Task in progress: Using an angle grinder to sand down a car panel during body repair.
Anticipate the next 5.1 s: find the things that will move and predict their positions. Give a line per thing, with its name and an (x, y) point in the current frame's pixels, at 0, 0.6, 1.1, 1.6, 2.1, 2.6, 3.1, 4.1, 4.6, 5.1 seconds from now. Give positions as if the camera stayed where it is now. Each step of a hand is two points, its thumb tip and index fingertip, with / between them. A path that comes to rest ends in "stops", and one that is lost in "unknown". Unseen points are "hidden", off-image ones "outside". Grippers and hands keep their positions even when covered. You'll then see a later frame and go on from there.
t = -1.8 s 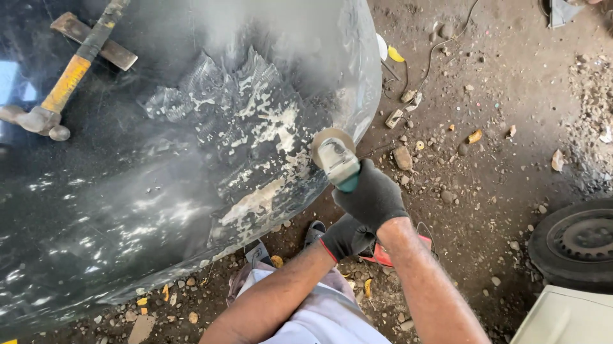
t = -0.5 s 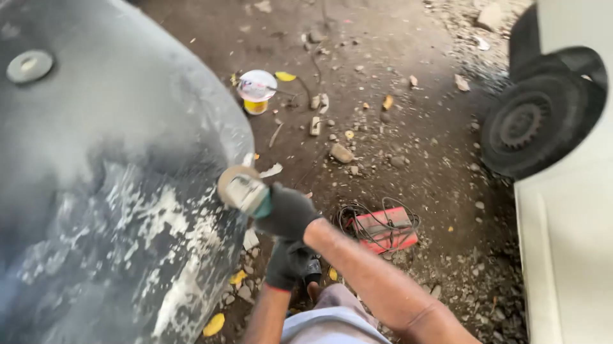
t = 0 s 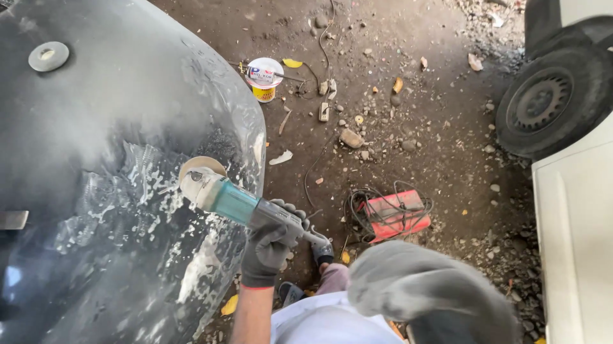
teal angle grinder: (233, 203) (231, 213) (219, 214) (257, 184) (254, 166) (243, 184) (243, 186) (258, 176) (254, 154) (248, 173)
left hand: (284, 231)/(281, 201) (279, 234)/(276, 208) (265, 239)/(267, 228) (313, 213)/(317, 207) (313, 201)/(311, 192) (289, 216)/(292, 199) (277, 207)/(293, 190) (306, 195)/(307, 176) (308, 186)/(308, 169) (306, 181)/(301, 164)
right hand: outside/(346, 307) (358, 293)/(363, 212) (227, 235)/(234, 210) (256, 200)/(256, 172) (249, 188)/(255, 161) (242, 196)/(245, 170) (250, 201)/(261, 175) (251, 184)/(259, 159) (247, 175)/(257, 150) (243, 184)/(245, 159)

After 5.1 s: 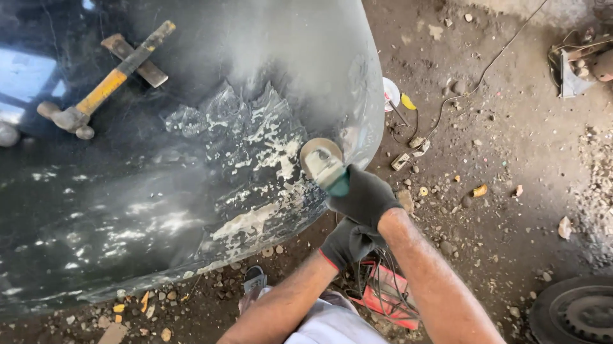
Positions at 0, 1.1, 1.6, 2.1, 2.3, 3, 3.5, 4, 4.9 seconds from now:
teal angle grinder: (338, 183) (359, 161) (361, 160) (357, 152) (345, 160) (343, 146) (334, 147) (351, 138) (335, 132)
left hand: (377, 224)/(384, 208) (384, 212)/(391, 199) (400, 210)/(402, 202) (395, 203)/(398, 188) (391, 201)/(393, 182) (377, 197)/(384, 178) (375, 188)/(377, 171) (387, 184)/(390, 164) (384, 171)/(382, 152)
right hand: (334, 192)/(347, 172) (346, 174)/(356, 160) (351, 175)/(364, 156) (347, 171)/(360, 150) (341, 172)/(354, 151) (329, 167)/(349, 149) (324, 169)/(338, 148) (341, 159)/(352, 139) (334, 151)/(343, 128)

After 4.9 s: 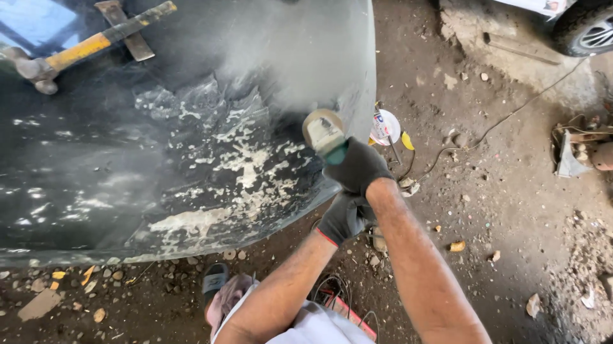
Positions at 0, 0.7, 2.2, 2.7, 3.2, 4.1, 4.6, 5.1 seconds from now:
teal angle grinder: (335, 154) (310, 155) (287, 179) (282, 192) (279, 179) (279, 185) (264, 208) (291, 211)
left hand: (371, 202)/(373, 185) (338, 208)/(343, 194) (325, 242)/(328, 229) (323, 240)/(330, 231) (316, 227)/(323, 210) (316, 236)/(321, 217) (310, 259)/(320, 245) (306, 269)/(320, 251)
right hand: (330, 170)/(343, 152) (293, 175)/(305, 158) (269, 198)/(286, 176) (266, 206)/(282, 186) (263, 194)/(279, 171) (261, 197)/(275, 177) (256, 216)/(271, 197) (287, 219)/(303, 210)

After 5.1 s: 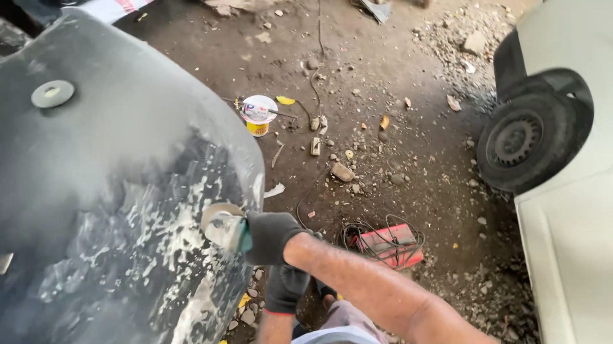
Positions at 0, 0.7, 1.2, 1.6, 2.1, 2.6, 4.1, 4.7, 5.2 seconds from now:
teal angle grinder: (244, 237) (229, 232) (234, 221) (235, 218) (232, 213) (228, 211) (216, 271) (200, 284) (184, 281)
left hand: (303, 256)/(298, 234) (292, 251)/(297, 233) (304, 228)/(297, 210) (294, 222)/(285, 206) (299, 220)/(293, 205) (294, 223)/(293, 217) (290, 257)/(287, 245) (275, 264)/(275, 256) (264, 267)/(253, 258)
right hand: (246, 249)/(250, 228) (237, 246)/(240, 232) (232, 236)/(234, 208) (231, 236)/(232, 208) (228, 233)/(230, 208) (223, 242)/(227, 212) (205, 302)/(201, 272) (188, 315)/(182, 284) (175, 321)/(170, 281)

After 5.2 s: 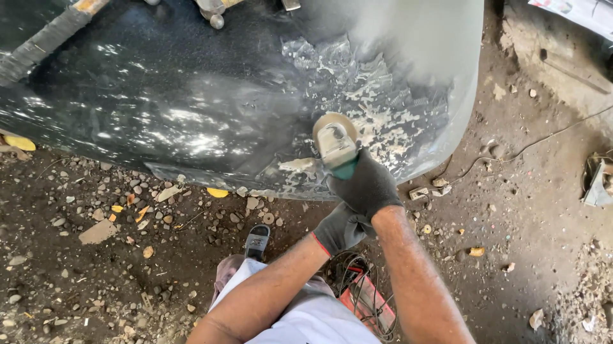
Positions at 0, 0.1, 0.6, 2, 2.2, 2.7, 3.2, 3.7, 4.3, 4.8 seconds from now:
teal angle grinder: (343, 167) (338, 171) (387, 194) (378, 195) (395, 186) (378, 205) (372, 216) (377, 218) (386, 214) (393, 207)
left hand: (373, 223)/(381, 211) (369, 215)/(376, 201) (395, 253)/(405, 248) (396, 252)/(407, 242) (394, 250)/(409, 250) (382, 262)/(394, 254) (379, 269)/(394, 261) (383, 282)/(397, 270) (389, 279)/(395, 278) (396, 275)/(406, 271)
right hand: (328, 180)/(349, 158) (327, 179)/(345, 157) (374, 199)/(390, 186) (375, 200)/(389, 188) (383, 191)/(404, 183) (379, 210)/(399, 204) (378, 218)/(394, 211) (373, 226)/(389, 213) (377, 223)/(387, 209) (381, 219)/(388, 207)

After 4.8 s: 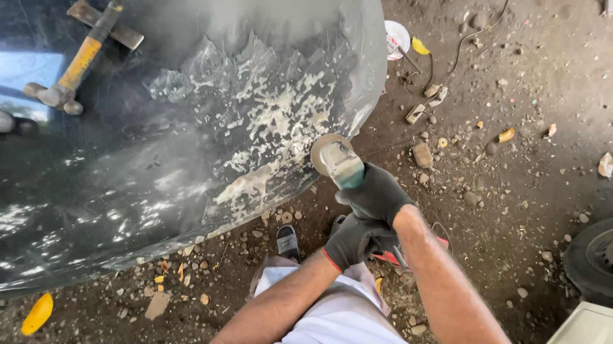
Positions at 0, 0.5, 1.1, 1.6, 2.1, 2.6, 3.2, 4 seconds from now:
teal angle grinder: (351, 178) (358, 152) (364, 136) (368, 111) (379, 107) (374, 80) (352, 89) (323, 107)
left hand: (388, 239)/(395, 232) (391, 206)/(399, 199) (402, 157)/(404, 143) (411, 162)/(418, 150) (430, 149)/(438, 133) (426, 135)/(428, 113) (403, 145)/(416, 136) (388, 137)/(385, 120)
right hand: (341, 200)/(346, 181) (347, 167)/(362, 146) (362, 142)/(373, 115) (362, 128)/(371, 105) (376, 109)/(381, 89) (362, 104)/(368, 80) (342, 116)/(353, 89) (317, 130)/(324, 98)

